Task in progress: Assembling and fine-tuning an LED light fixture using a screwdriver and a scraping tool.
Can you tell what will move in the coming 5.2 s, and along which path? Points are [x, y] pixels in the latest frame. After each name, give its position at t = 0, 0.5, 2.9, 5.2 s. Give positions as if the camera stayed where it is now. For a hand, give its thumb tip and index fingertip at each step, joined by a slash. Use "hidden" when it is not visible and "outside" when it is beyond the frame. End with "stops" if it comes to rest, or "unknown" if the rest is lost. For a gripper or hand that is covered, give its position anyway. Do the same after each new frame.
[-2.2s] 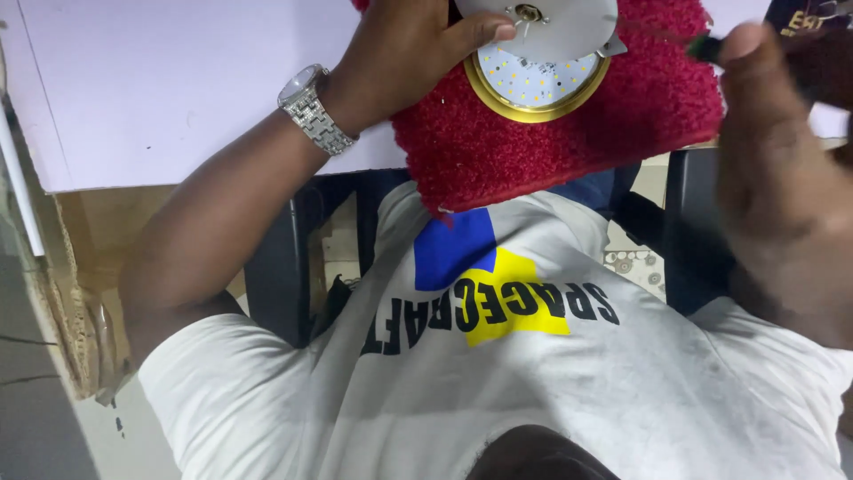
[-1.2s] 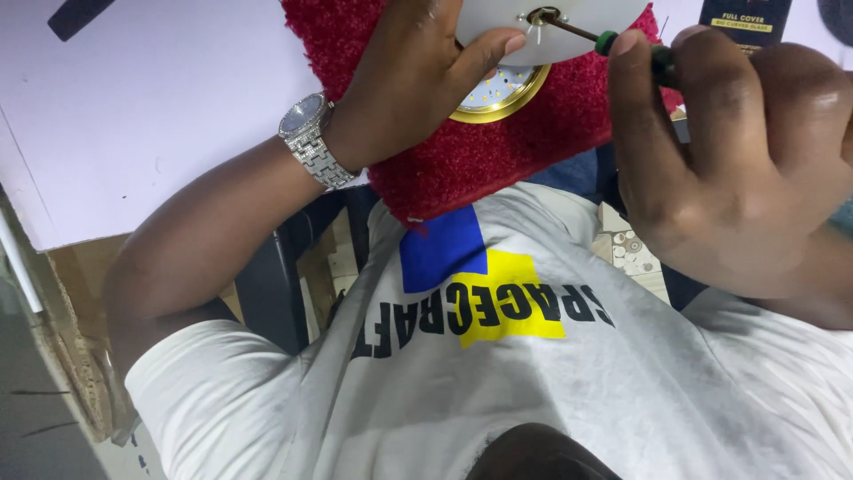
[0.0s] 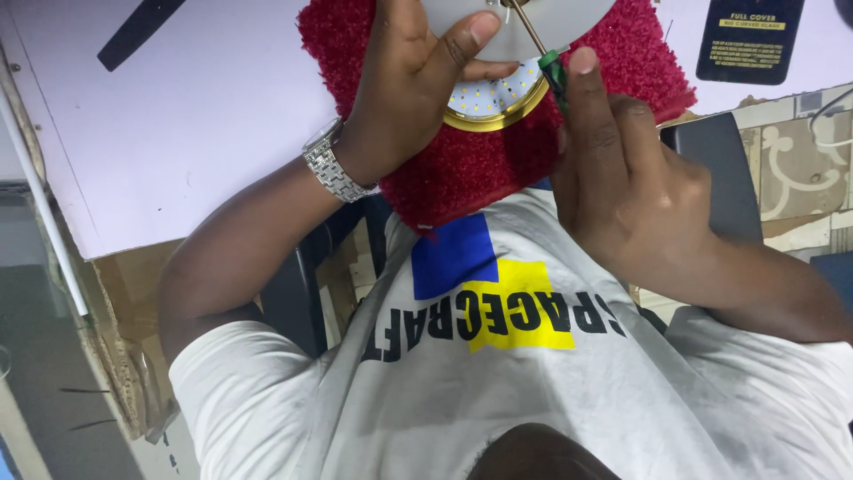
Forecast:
green and black screwdriver: [556, 77] [526, 102] [768, 46] [683, 132]
light fixture with round white disc: [513, 7] [516, 2] hidden [539, 7]
right hand: [574, 127]/[589, 62] [527, 170]/[496, 176] [769, 72]/[782, 81] [671, 205]/[639, 148]

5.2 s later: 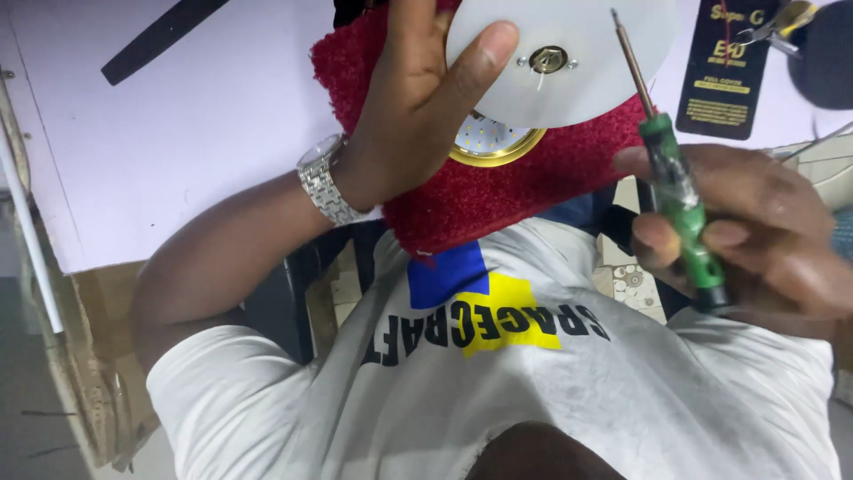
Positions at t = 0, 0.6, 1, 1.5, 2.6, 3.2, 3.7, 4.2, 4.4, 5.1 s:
green and black screwdriver: [670, 173] [562, 244] [565, 227] [568, 219] [523, 205] [505, 210] [503, 203] [502, 210] [526, 216] [539, 222]
light fixture with round white disc: [549, 56] [509, 156] [508, 149] [509, 149] [494, 137] [473, 128] [472, 125] [469, 127] [469, 132] [475, 134]
left hand: [494, 53]/outside [480, 167]/[470, 139] [475, 160]/[454, 96] [481, 157]/[461, 99] [453, 140]/[433, 77] [430, 132]/[400, 72] [418, 128]/[396, 70] [404, 127]/[397, 75] [410, 124]/[402, 81] [424, 132]/[413, 89]
right hand: [660, 238]/[631, 185] [575, 271]/[574, 251] [576, 255]/[584, 231] [578, 231]/[580, 209] [526, 232]/[530, 234] [519, 245]/[509, 231] [518, 249]/[517, 227] [521, 262]/[516, 233] [557, 252]/[536, 215] [572, 251]/[545, 202]

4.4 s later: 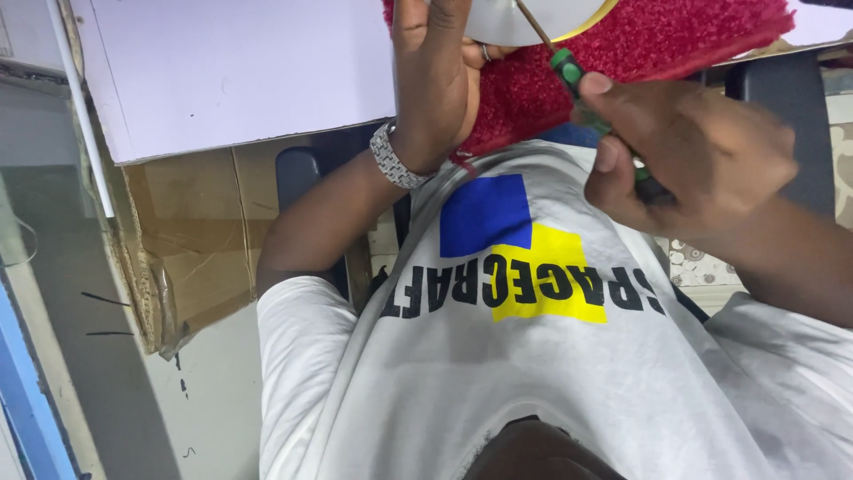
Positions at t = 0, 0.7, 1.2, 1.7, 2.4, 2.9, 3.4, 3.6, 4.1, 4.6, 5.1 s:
green and black screwdriver: [580, 87] [595, 82] [585, 88] [602, 79] [542, 77] [527, 87] [556, 72] [559, 72] [549, 78] [564, 86] [569, 95]
light fixture with round white disc: [520, 8] [527, 7] [529, 9] [528, 6] [517, 4] [500, 1] outside outside outside stops
left hand: outside [467, 2]/outside outside [476, 3]/outside outside outside outside outside outside outside outside
right hand: [614, 133]/[592, 87] [635, 113]/[606, 59] [615, 116]/[592, 76] [637, 107]/[608, 55] [551, 127]/[548, 112] [543, 122]/[536, 117] [590, 137]/[576, 94] [592, 156]/[578, 89] [591, 150]/[560, 94] [581, 142]/[558, 101] [587, 164]/[571, 120]

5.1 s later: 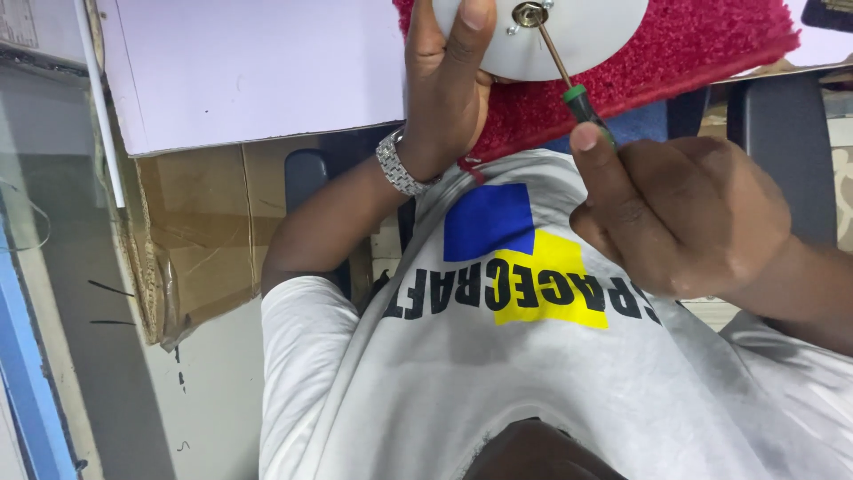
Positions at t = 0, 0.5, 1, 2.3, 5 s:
green and black screwdriver: [584, 112] [580, 106] [575, 113] [568, 124] [603, 91]
light fixture with round white disc: [534, 15] [545, 21] [531, 16] [545, 40] [549, 17]
left hand: [478, 10]/outside [490, 12]/outside [474, 8]/outside [490, 37]/outside outside
right hand: [599, 179]/[586, 136] [581, 215]/[579, 127] [580, 175]/[567, 136] [594, 176]/[581, 154] [600, 163]/[693, 94]

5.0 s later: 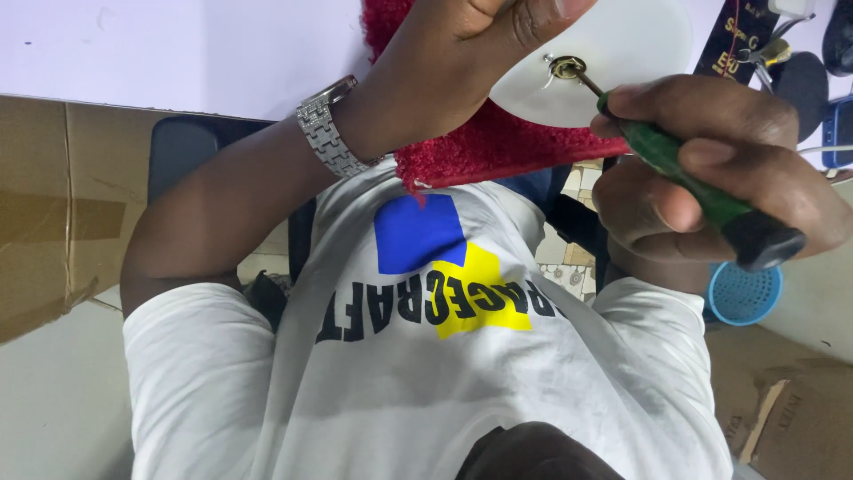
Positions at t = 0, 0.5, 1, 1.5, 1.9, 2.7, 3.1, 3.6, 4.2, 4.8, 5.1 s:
green and black screwdriver: [660, 149] [657, 138] [665, 84] [650, 99] [638, 106] [659, 191] [579, 187] [577, 189] [575, 187] [583, 168] [585, 161]
light fixture with round white disc: [580, 60] [574, 62] [570, 72] [563, 74] [558, 82] [542, 78] [523, 83] [530, 94] [539, 95] [532, 93] [522, 91]
left hand: [570, 3]/[594, 7] outside/[593, 16] [578, 29]/[586, 36] [576, 32]/[573, 51] [576, 35]/[584, 48] [494, 47]/[522, 21] [491, 91]/[479, 19] [496, 100]/[492, 41] [504, 101]/[507, 45] [495, 103]/[494, 47] [487, 93]/[482, 28]
right hand: [670, 217]/[729, 167] [674, 182]/[711, 142] [685, 106]/[688, 45] [680, 145]/[683, 61] [636, 146]/[645, 76] [651, 179]/[642, 141] [591, 216]/[603, 205] [581, 212]/[586, 212] [580, 206]/[588, 203] [590, 189]/[602, 176] [605, 184]/[607, 169]

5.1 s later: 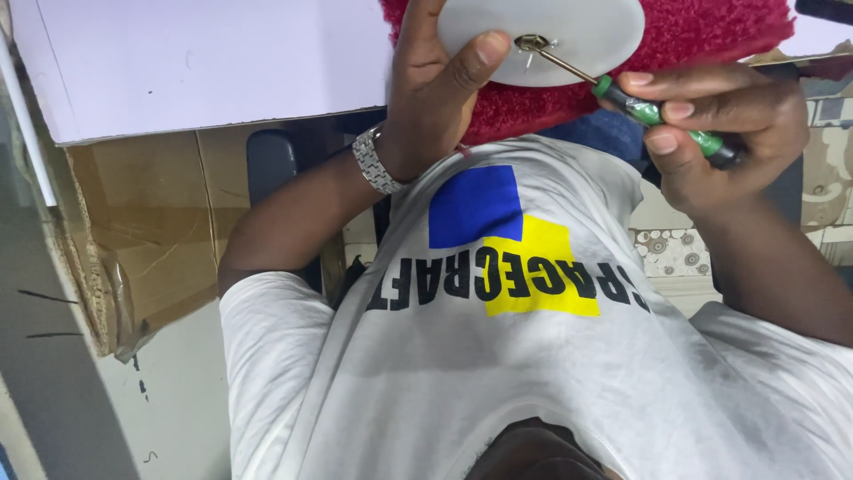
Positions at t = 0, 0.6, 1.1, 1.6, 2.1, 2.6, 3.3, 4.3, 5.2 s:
green and black screwdriver: [633, 105] [596, 143] [585, 147] [598, 136] [591, 144] [588, 138] [596, 139] [586, 138] [583, 130]
right hand: [661, 130]/[667, 110] [602, 167]/[623, 177] [589, 173]/[610, 196] [595, 161]/[615, 178] [598, 169]/[623, 191] [588, 165]/[619, 193] [599, 161]/[614, 171] [591, 158]/[610, 176] [583, 152]/[596, 174]

